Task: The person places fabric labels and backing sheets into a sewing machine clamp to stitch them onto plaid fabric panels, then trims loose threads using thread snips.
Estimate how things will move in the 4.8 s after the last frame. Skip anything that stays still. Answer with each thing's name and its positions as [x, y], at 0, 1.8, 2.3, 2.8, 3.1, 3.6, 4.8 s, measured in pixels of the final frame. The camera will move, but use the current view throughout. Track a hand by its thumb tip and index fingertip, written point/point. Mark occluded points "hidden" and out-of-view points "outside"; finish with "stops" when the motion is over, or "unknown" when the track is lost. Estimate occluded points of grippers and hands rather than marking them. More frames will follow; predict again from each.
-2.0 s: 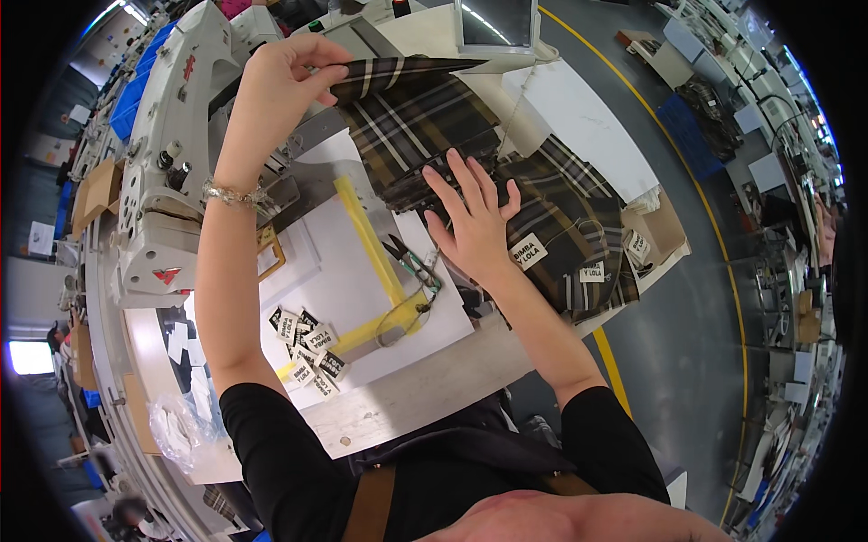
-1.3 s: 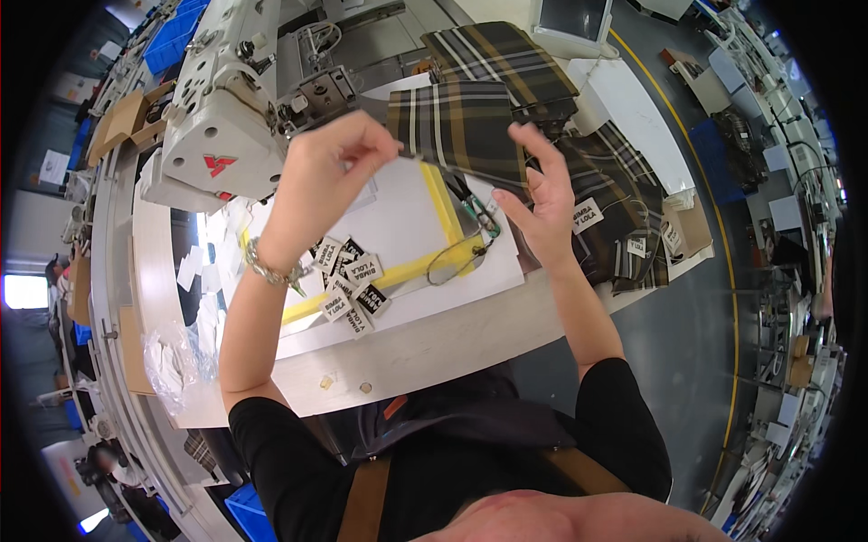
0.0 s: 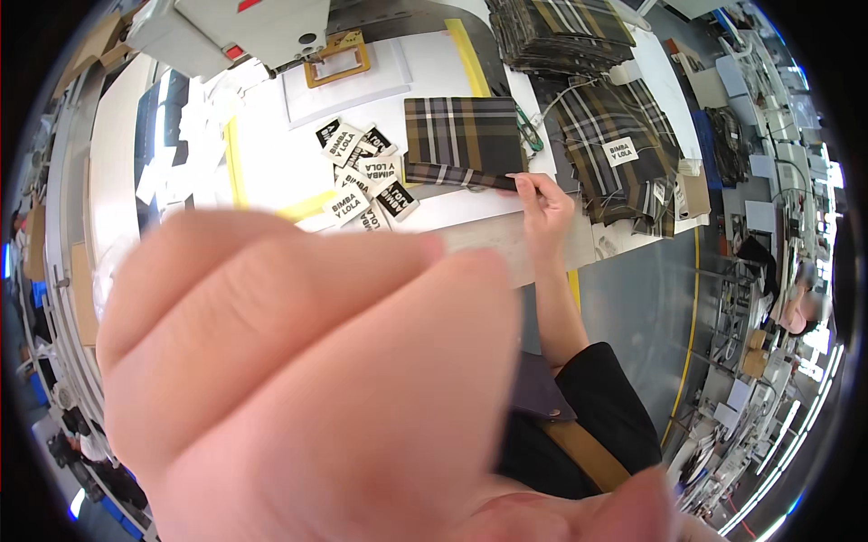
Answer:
plaid fabric panel: [461, 138] [486, 140] [494, 138] [491, 142] [494, 146] [494, 142] [453, 85]
left hand: [353, 319]/[478, 209] [466, 180]/[504, 126] [466, 166]/[499, 130] [440, 166]/[468, 139] [438, 180]/[452, 158] [411, 175]/[409, 162] [384, 126]/[397, 113]
right hand: [517, 177]/[509, 175] [513, 189]/[509, 185] [513, 189]/[506, 175] [515, 187]/[499, 172] [518, 183]/[512, 173] [509, 158]/[511, 158] [509, 150]/[487, 109]

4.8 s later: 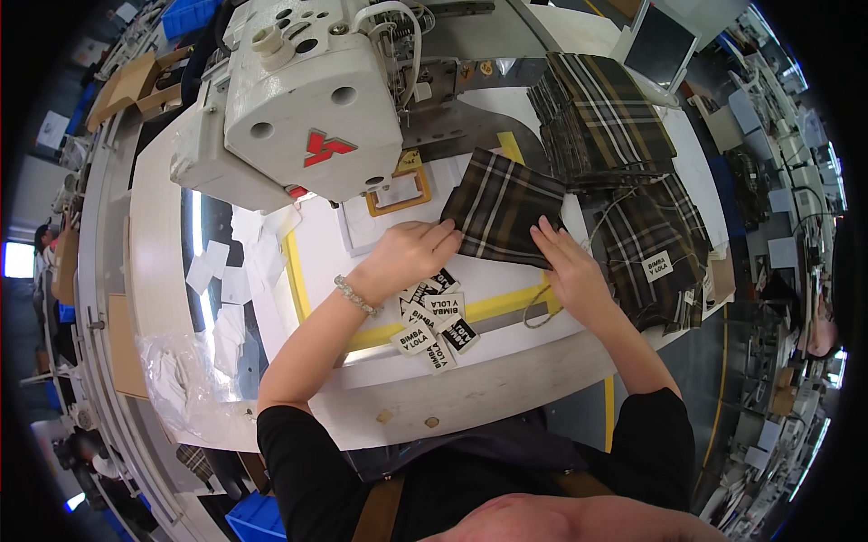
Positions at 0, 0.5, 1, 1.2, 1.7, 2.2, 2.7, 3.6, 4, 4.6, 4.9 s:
plaid fabric panel: [502, 207] [491, 209] [442, 191] [415, 192] [406, 206] [405, 212] [405, 207] stops
left hand: [438, 251]/[450, 239] [423, 244]/[439, 227] [382, 246]/[392, 226] [362, 243]/[368, 222] [363, 249]/[370, 227] [359, 264]/[367, 247] [348, 265]/[364, 249] [359, 266]/[369, 248] [371, 263]/[377, 249] [386, 283]/[399, 271] [372, 249]/[362, 236]
right hand: [552, 268]/[533, 231] [534, 270]/[521, 232] [494, 225]/[474, 192] [469, 215]/[445, 185] [465, 225]/[445, 208] [467, 238]/[459, 225] [467, 240]/[467, 230] [469, 250]/[456, 233] [469, 237]/[461, 220] [463, 224]/[458, 212] [464, 223]/[460, 214]

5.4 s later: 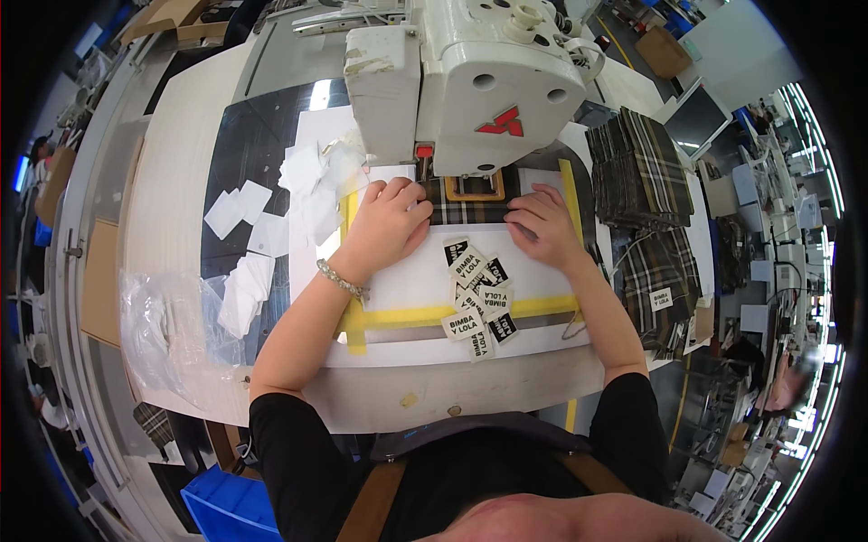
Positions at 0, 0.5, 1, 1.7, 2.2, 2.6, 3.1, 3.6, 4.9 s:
plaid fabric panel: [469, 194] [471, 192] [472, 194] [493, 185] [502, 181] [503, 179] [508, 175] [508, 175] [499, 184]
left hand: [423, 224]/[422, 216] [427, 211]/[416, 174] [421, 198]/[411, 166] [419, 219]/[419, 201] [418, 221]/[411, 215] stops
right hand: [512, 226]/[513, 223] [512, 207]/[512, 200] [509, 210]/[508, 199] [518, 217]/[517, 208] [512, 225]/[511, 220] [513, 211]/[511, 208] [517, 223]/[515, 220] [505, 227]/[507, 209] [508, 216]/[509, 202]

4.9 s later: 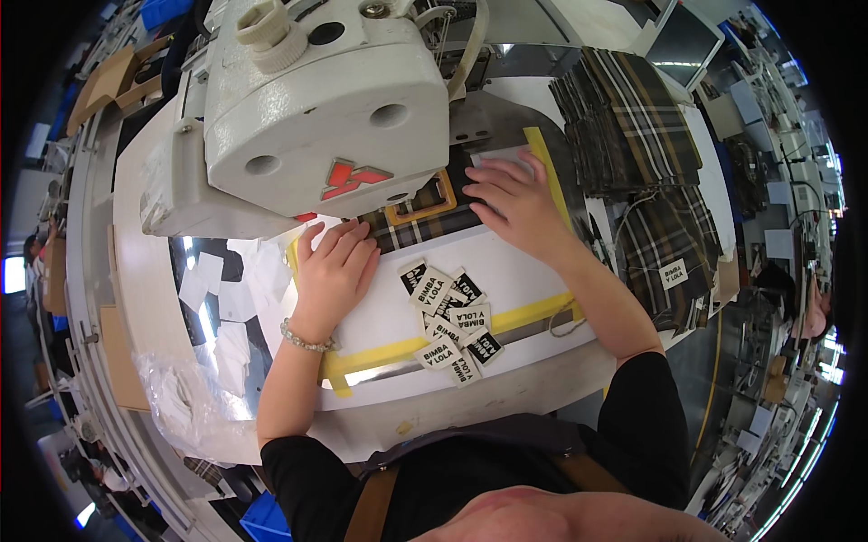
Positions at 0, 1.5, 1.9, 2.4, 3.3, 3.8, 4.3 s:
white BIMBA Y LOLA label: [431, 290] [419, 256] [421, 247] [416, 253] [407, 200] [415, 197] [419, 196]
left hand: [372, 252]/[370, 245] [399, 282]/[403, 281] [395, 280]/[403, 271] [399, 279]/[412, 267] [406, 259]/[407, 233] [411, 261]/[410, 220] [419, 254]/[416, 216]
right hand: [477, 210]/[473, 194] [434, 278]/[428, 274] [434, 267]/[431, 267] [429, 259]/[424, 253] [426, 228]/[411, 206] [433, 238]/[417, 213] [435, 239]/[420, 211]

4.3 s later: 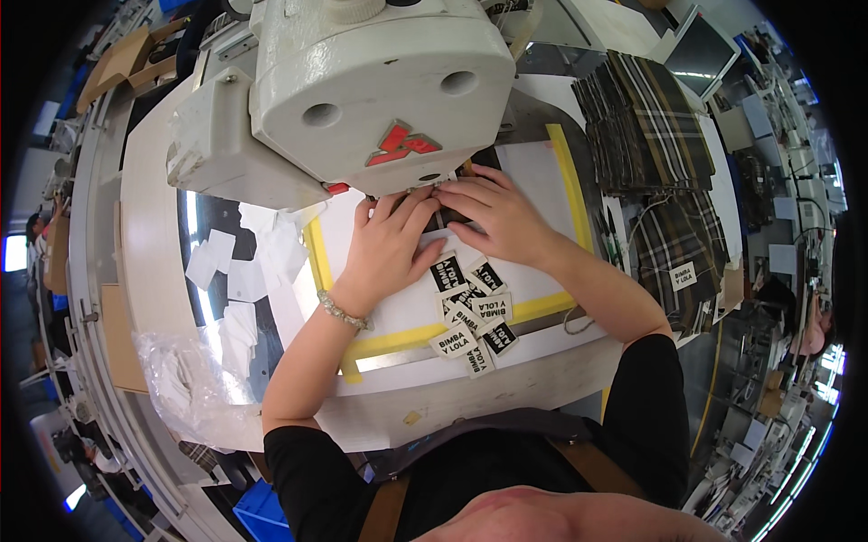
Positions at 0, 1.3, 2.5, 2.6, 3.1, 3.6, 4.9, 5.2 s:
left hand: [437, 242]/[436, 203] [434, 242]/[431, 195] [412, 235]/[413, 218] [412, 235]/[413, 219] [410, 237]/[400, 195] [413, 238]/[409, 197] [413, 224]/[398, 185] [414, 224]/[397, 184]
right hand: [454, 229]/[440, 199] [457, 218]/[449, 203] [449, 220]/[432, 196] [449, 221]/[432, 196] [449, 222]/[431, 197] [450, 220]/[434, 201] [444, 213]/[429, 193] [440, 213]/[428, 188]

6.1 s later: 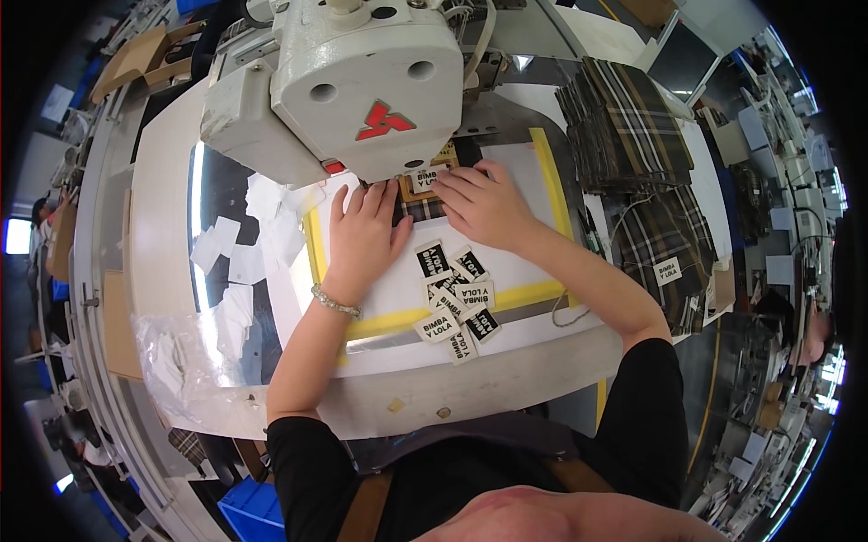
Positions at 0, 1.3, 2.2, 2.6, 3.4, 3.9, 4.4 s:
white BIMBA Y LOLA label: [426, 179] [422, 182] [418, 172] [408, 178] [422, 183] [415, 187] [411, 187]
left hand: [404, 218]/[392, 181] [403, 219]/[390, 186] [385, 210]/[379, 181] [359, 216]/[343, 184] [393, 219]/[407, 196] [393, 210]/[404, 194] [393, 210]/[400, 198]
right hand: [447, 206]/[437, 187] [440, 202]/[434, 189] [448, 188]/[440, 171] [444, 211]/[434, 202] [438, 217]/[430, 210] [430, 214]/[424, 205] [427, 225]/[423, 215]

